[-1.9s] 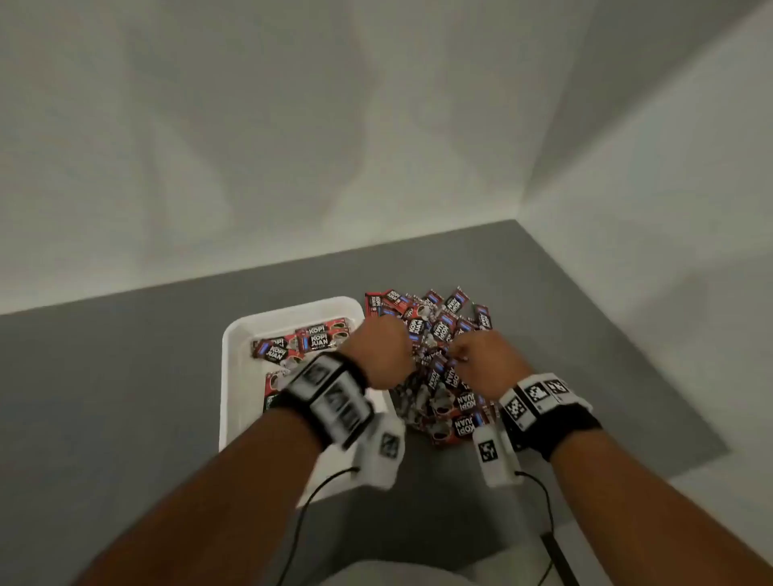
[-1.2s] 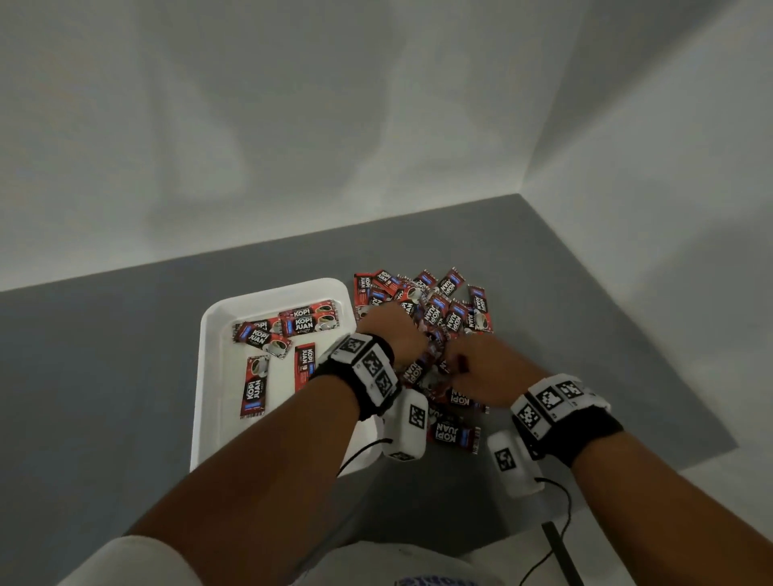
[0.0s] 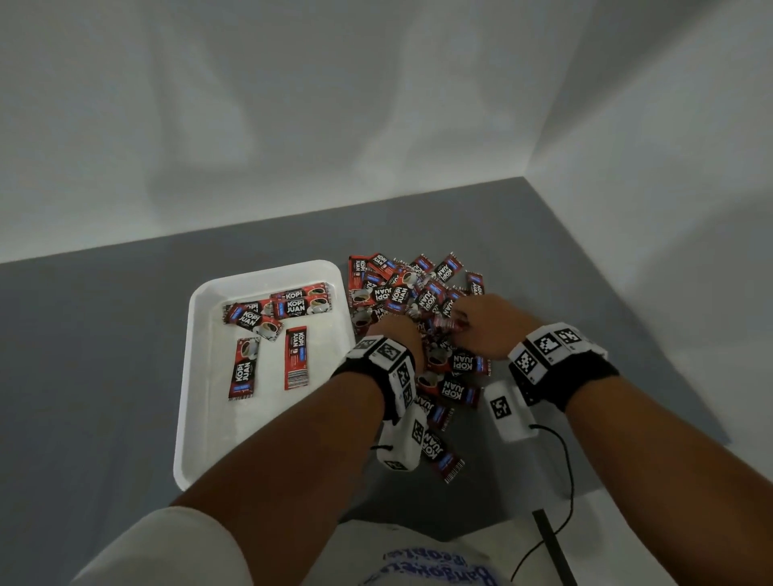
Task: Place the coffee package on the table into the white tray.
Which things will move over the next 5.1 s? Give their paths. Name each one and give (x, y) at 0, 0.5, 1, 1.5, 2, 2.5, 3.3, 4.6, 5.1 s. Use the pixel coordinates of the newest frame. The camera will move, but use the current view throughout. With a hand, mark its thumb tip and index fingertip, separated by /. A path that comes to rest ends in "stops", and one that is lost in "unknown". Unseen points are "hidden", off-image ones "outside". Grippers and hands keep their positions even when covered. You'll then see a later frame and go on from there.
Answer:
bunch of red coffee sachets: (437, 335) (441, 331) (434, 327) (441, 320) (441, 348) (434, 329) (382, 292) (264, 430) (257, 425)
left hand: (415, 359)/(406, 359) (413, 312)/(404, 317) (405, 319)/(401, 327) (409, 325)/(400, 332) (402, 355)/(403, 352) (411, 323)/(402, 324) (341, 310)/(333, 301) (255, 481)/(272, 404) (379, 356)/(377, 354)
right hand: (455, 333)/(464, 331) (455, 344)/(457, 340) (459, 345)/(451, 336) (470, 327)/(453, 315) (452, 367)/(442, 338) (450, 351)/(441, 335) (423, 320)/(415, 306) (294, 469)/(281, 412) (446, 396)/(455, 386)

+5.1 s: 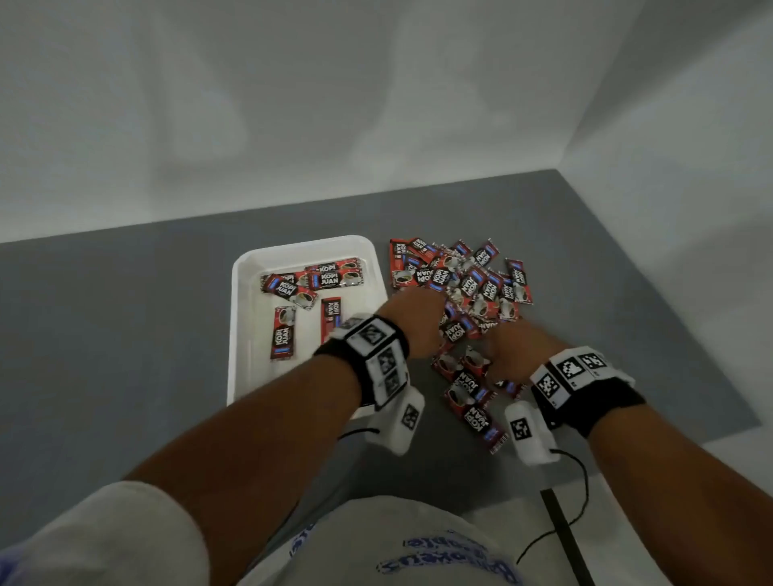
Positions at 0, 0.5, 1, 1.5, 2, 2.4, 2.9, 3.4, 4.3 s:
bunch of red coffee sachets: (328, 387) (350, 377) stops
bunch of red coffee sachets: (466, 338) (483, 337) (477, 342) (481, 324) (481, 319) (487, 307) (472, 303) (469, 297) (465, 293)
left hand: (431, 329)/(428, 328) (453, 337)/(449, 331) (459, 344)/(462, 336) (470, 407)/(478, 386) (449, 325)/(445, 298) (447, 330)/(439, 327) (437, 318)/(432, 312) (435, 291)/(427, 288) (433, 267)/(433, 276)
right hand: (490, 371)/(497, 363) (504, 360)/(504, 358) (481, 362)/(486, 359) (497, 333)/(492, 325) (492, 336)/(487, 308) (519, 314)/(523, 315) (487, 293)/(506, 294) (497, 293)/(504, 294) (478, 300)/(486, 302)

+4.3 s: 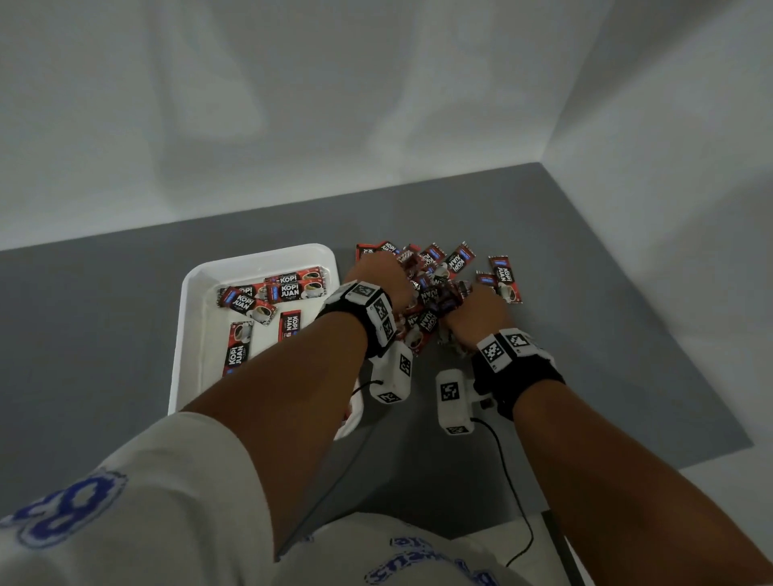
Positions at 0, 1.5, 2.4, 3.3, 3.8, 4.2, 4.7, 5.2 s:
bunch of red coffee sachets: (432, 304) (315, 310) (274, 400) (276, 381) hidden hidden hidden hidden
bunch of red coffee sachets: hidden (412, 289) (412, 289) (412, 289) (404, 300) (424, 303) (434, 299) (453, 302)
left hand: (397, 277)/(398, 287) (271, 356)/(276, 333) (238, 426)/(266, 402) (250, 393)/(258, 370) (374, 285)/(376, 277) (390, 302)/(393, 293) (406, 306)/(396, 299) (436, 296)/(425, 295)
right hand: (447, 311)/(455, 314) (334, 324)/(331, 313) (288, 409)/(276, 381) (293, 355)/(297, 339) (409, 332)/(411, 323) (413, 346)/(419, 343) (464, 301)/(472, 301) (464, 336)/(479, 334)

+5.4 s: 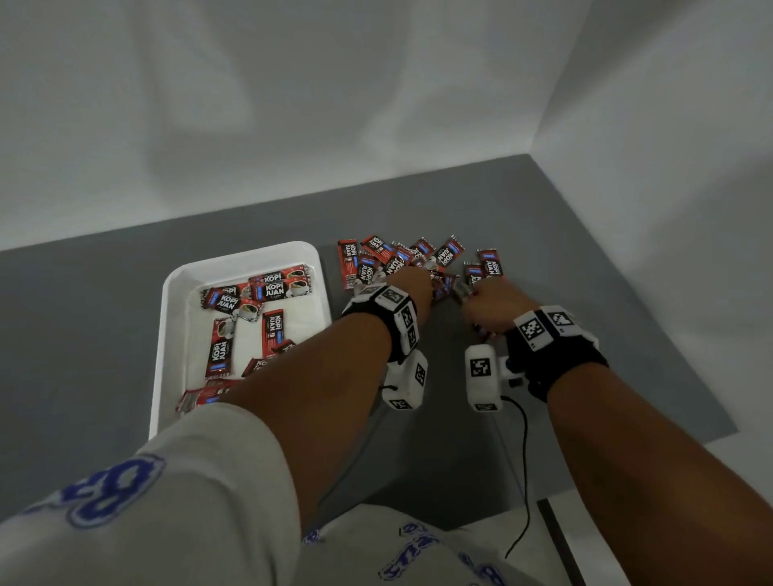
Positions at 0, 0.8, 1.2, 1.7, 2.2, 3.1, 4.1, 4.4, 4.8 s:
bunch of red coffee sachets: (447, 286) (428, 278) (433, 279) (423, 265) (410, 272) (414, 259) (237, 303) (212, 353) (224, 350)
left hand: (425, 296)/(421, 278) (389, 240)/(391, 245) (398, 297)/(394, 287) (393, 255)/(388, 245) (389, 285)/(383, 280) (391, 261)/(383, 260) (234, 340)/(239, 317) (247, 370)/(243, 331) (253, 308)/(266, 298)
right hand: (469, 310)/(474, 316) (463, 290)/(478, 280) (471, 292)/(482, 290) (452, 262)/(456, 255) (425, 276)/(425, 272) (449, 268)/(440, 260) (289, 320)/(287, 305) (264, 353)/(261, 332) (366, 293)/(358, 290)

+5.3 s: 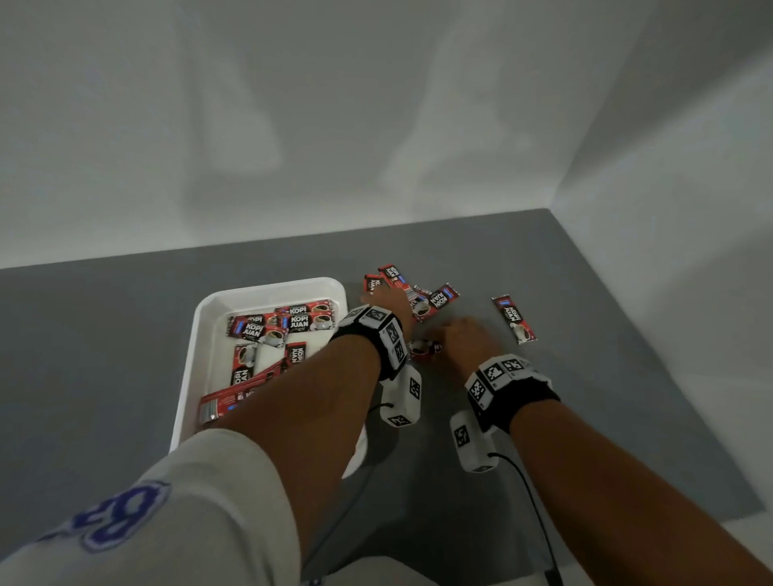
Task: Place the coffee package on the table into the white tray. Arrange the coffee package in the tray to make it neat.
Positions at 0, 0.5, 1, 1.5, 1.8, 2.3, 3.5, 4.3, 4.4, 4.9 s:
bunch of red coffee sachets: (411, 300) (414, 299) (414, 301) (400, 282) (396, 283) (400, 282) (273, 328) (278, 325) (279, 324) (272, 330)
red Kopi Juan sachet: (513, 318) (509, 308) (504, 298) (499, 288) (494, 293) (432, 253) hidden hidden hidden hidden
left hand: (401, 324)/(398, 310) (405, 317)/(390, 294) (412, 311)/(407, 310) (415, 301)/(410, 301) (396, 297)/(393, 297) (389, 293)/(389, 296) (241, 338)/(247, 333) (256, 348)/(260, 313) (255, 348)/(262, 311) (260, 342)/(261, 328)
right hand: (438, 344)/(425, 332) (448, 306)/(449, 299) (449, 316)/(447, 311) (497, 299)/(505, 294) (498, 311)/(500, 311) (436, 267)/(441, 262) (291, 322)/(306, 327) (295, 331)/(302, 310) (295, 331)/(302, 312) (276, 339)/(286, 326)

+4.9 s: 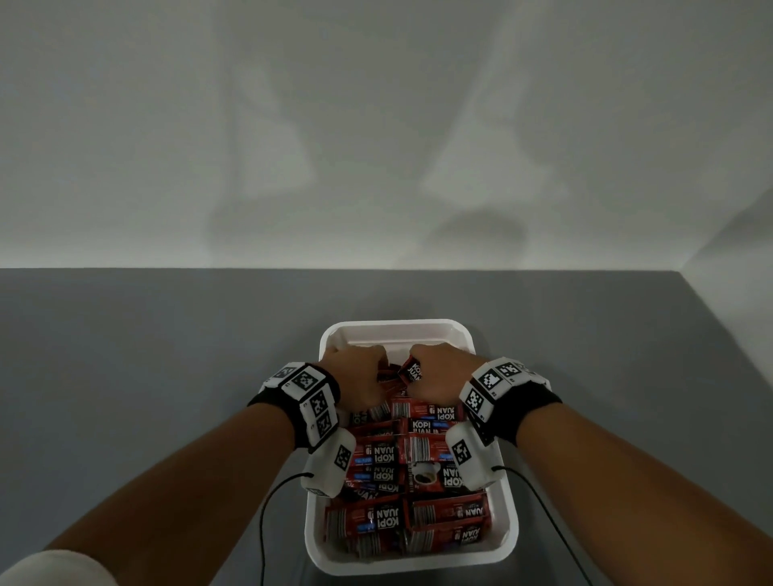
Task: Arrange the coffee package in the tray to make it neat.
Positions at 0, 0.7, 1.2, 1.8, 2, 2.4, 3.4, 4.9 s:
bunch of red coffee sachets: (399, 376) (398, 382) (407, 496) (409, 484) (407, 481) (406, 484) (411, 502) (403, 516)
left hand: (388, 388)/(383, 370) (389, 383)/(376, 379) (418, 549)/(416, 468) (413, 549)/(400, 431) (405, 543)/(395, 433) (402, 531)/(396, 421) (403, 570)/(408, 434) outside/(409, 450)
right hand: (407, 388)/(412, 373) (406, 399)/(410, 381) (405, 553)/(396, 469) (420, 414)/(423, 414) (399, 419)/(415, 398) (399, 429)/(394, 414) (429, 579)/(403, 430) outside/(399, 448)

